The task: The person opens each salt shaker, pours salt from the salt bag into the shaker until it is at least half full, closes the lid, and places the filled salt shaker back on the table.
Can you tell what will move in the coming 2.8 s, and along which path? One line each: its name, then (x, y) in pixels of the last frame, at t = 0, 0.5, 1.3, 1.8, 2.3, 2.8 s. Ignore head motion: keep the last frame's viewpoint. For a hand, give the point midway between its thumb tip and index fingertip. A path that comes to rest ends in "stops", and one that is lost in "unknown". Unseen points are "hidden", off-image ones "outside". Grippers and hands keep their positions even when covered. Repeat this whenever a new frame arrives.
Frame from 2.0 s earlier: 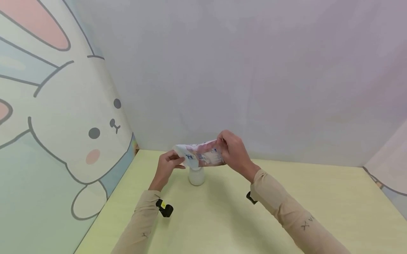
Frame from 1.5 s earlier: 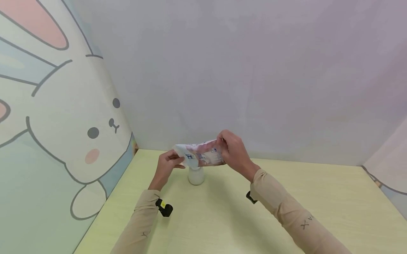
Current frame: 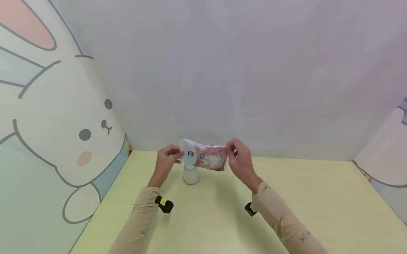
pink and white salt bag: (205, 155) (208, 157) (220, 164) (224, 168) (230, 170) (236, 171)
left hand: (182, 152) (187, 149) (205, 149) (216, 152) (227, 154) (232, 153)
right hand: (228, 149) (234, 156) (244, 172) (244, 180) (246, 183) (248, 181)

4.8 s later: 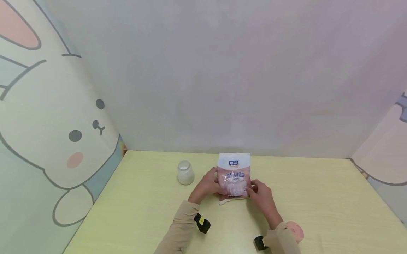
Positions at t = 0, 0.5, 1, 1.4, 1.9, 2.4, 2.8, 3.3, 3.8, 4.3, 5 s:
left hand: (225, 184) (224, 182) (220, 180) (208, 175) (191, 171) (179, 170) (180, 173) (183, 173) (184, 173) stops
right hand: (250, 189) (252, 191) (255, 190) (259, 191) (260, 190) (257, 195) (257, 195) (262, 197) (271, 206) (280, 222) (295, 237)

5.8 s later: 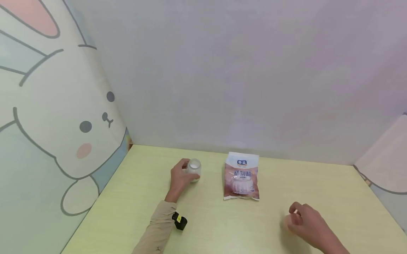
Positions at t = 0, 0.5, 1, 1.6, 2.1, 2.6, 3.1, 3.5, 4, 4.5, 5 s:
pink shaker lid: (292, 222) (282, 203) (270, 189) (258, 178) (247, 172) (234, 167) (223, 164) (215, 160) (201, 158) (192, 157) (187, 159)
right hand: (293, 223) (283, 200) (270, 188) (257, 177) (247, 172) (234, 168) (223, 162) (213, 159) (199, 158) (189, 157) (185, 160)

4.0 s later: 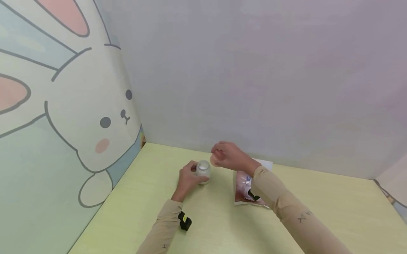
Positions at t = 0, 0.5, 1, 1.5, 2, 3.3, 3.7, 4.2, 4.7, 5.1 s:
pink shaker lid: (217, 159) (207, 158) (202, 160) (203, 163) (203, 164) (204, 164) (203, 164) (202, 164) (202, 163) hidden
right hand: (213, 160) (203, 159) (199, 161) (201, 165) (201, 168) (204, 165) (203, 168) (201, 166) (200, 168) (197, 163)

